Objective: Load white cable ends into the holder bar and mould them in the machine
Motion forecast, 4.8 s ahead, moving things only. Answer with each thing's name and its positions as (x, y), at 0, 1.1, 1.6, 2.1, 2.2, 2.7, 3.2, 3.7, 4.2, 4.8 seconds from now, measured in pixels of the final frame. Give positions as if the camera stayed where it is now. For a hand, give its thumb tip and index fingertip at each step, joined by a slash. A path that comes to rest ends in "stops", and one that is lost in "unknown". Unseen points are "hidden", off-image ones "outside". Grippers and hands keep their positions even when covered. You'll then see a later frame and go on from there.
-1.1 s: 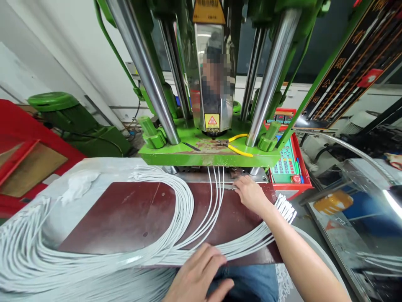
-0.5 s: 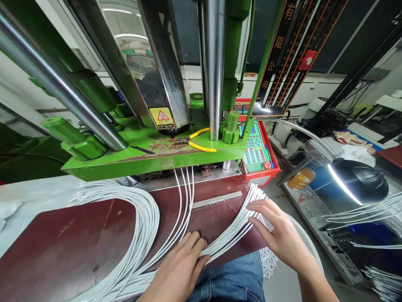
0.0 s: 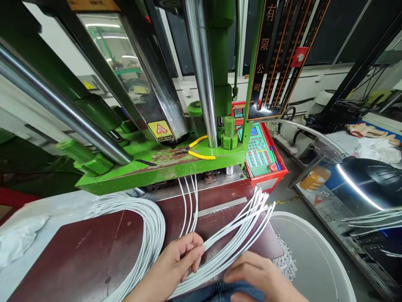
grey metal holder bar: (221, 206) (221, 206) (221, 206) (221, 206) (221, 206) (216, 209) (252, 222) (246, 223) (250, 222) (247, 223)
bunch of four white cables: (229, 228) (238, 230) (254, 250) (274, 280) (269, 270) (243, 266) (250, 266) (247, 264) (249, 263) (245, 265)
left hand: (205, 244)/(202, 258) (213, 276)/(212, 293) unknown
right hand: (231, 295)/(222, 281) (234, 221)/(221, 214) (248, 234)/(230, 257) (259, 246)/(239, 246) (252, 251)/(234, 243) (217, 212)/(219, 204) (246, 214)/(237, 210) (246, 223)/(236, 214) stops

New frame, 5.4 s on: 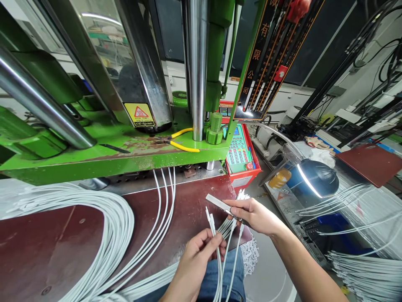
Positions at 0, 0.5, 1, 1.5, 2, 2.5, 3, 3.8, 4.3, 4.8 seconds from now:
grey metal holder bar: (227, 210) (225, 212) (223, 213) (228, 209) (226, 210) (225, 209) (222, 207) (196, 204) (201, 204) (201, 204)
bunch of four white cables: (224, 250) (223, 251) (222, 251) (224, 247) (225, 244) (223, 243) (221, 243) (206, 231) (203, 218) (203, 218)
left hand: (222, 231)/(223, 244) (227, 237)/(222, 254) (226, 233)/(221, 250) (210, 228)/(215, 239) (216, 235)/(212, 260) (214, 228)/(218, 243) (225, 234)/(222, 253) (151, 186)/(151, 188) (171, 166)/(177, 169) (173, 165)/(178, 170)
right hand: (229, 209)/(221, 202) (228, 212)/(218, 207) (226, 214)/(217, 207) (231, 209)/(222, 203) (228, 210)/(220, 206) (227, 209)/(219, 202) (226, 208)/(217, 203) (208, 203)/(198, 199) (209, 203)/(199, 204) (192, 200)/(192, 192)

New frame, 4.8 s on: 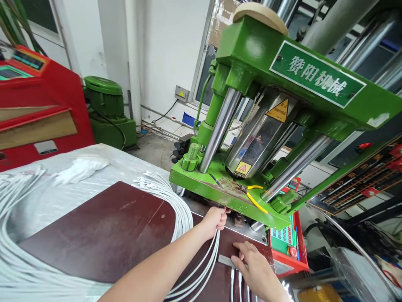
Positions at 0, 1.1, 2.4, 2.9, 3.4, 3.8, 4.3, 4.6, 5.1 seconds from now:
grey metal holder bar: hidden hidden hidden hidden (228, 207) (253, 287) (252, 289) (254, 292) (245, 296)
bunch of four white cables: (215, 235) (215, 235) (219, 225) (219, 224) (230, 246) outside outside outside outside
white plastic moulding runner: hidden hidden hidden hidden (229, 211) (252, 298) outside outside outside
left hand: (227, 205)/(229, 212) (227, 205)/(229, 212) (226, 205)/(229, 211) (224, 206)/(230, 209) (234, 242)/(237, 252) (240, 266)/(227, 298) (243, 261)/(229, 292) (247, 264)/(232, 295) (247, 272)/(234, 300)

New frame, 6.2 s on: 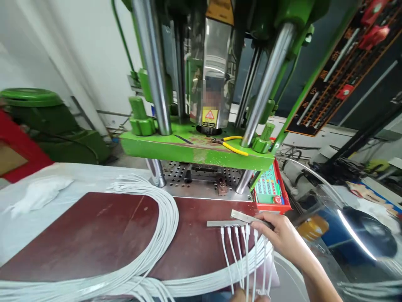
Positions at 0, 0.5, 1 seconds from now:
grey metal holder bar: (250, 220) (229, 203) (218, 202)
bunch of four white cables: (256, 264) (111, 210) (132, 185)
right hand: (254, 221)/(254, 226) (231, 207)/(234, 205) (221, 206)/(225, 203)

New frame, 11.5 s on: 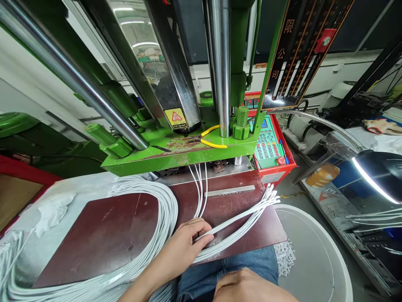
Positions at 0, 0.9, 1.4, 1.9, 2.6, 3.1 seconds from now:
bunch of four white cables: (232, 220) (206, 203) (249, 227) (256, 235) (259, 248) (252, 252)
left hand: (214, 234)/(210, 242) (193, 235)/(201, 240) unknown
right hand: outside (223, 249)/(222, 236) (243, 226)/(225, 239) (247, 220)/(231, 232) (248, 222)/(233, 219) (228, 201)/(228, 188)

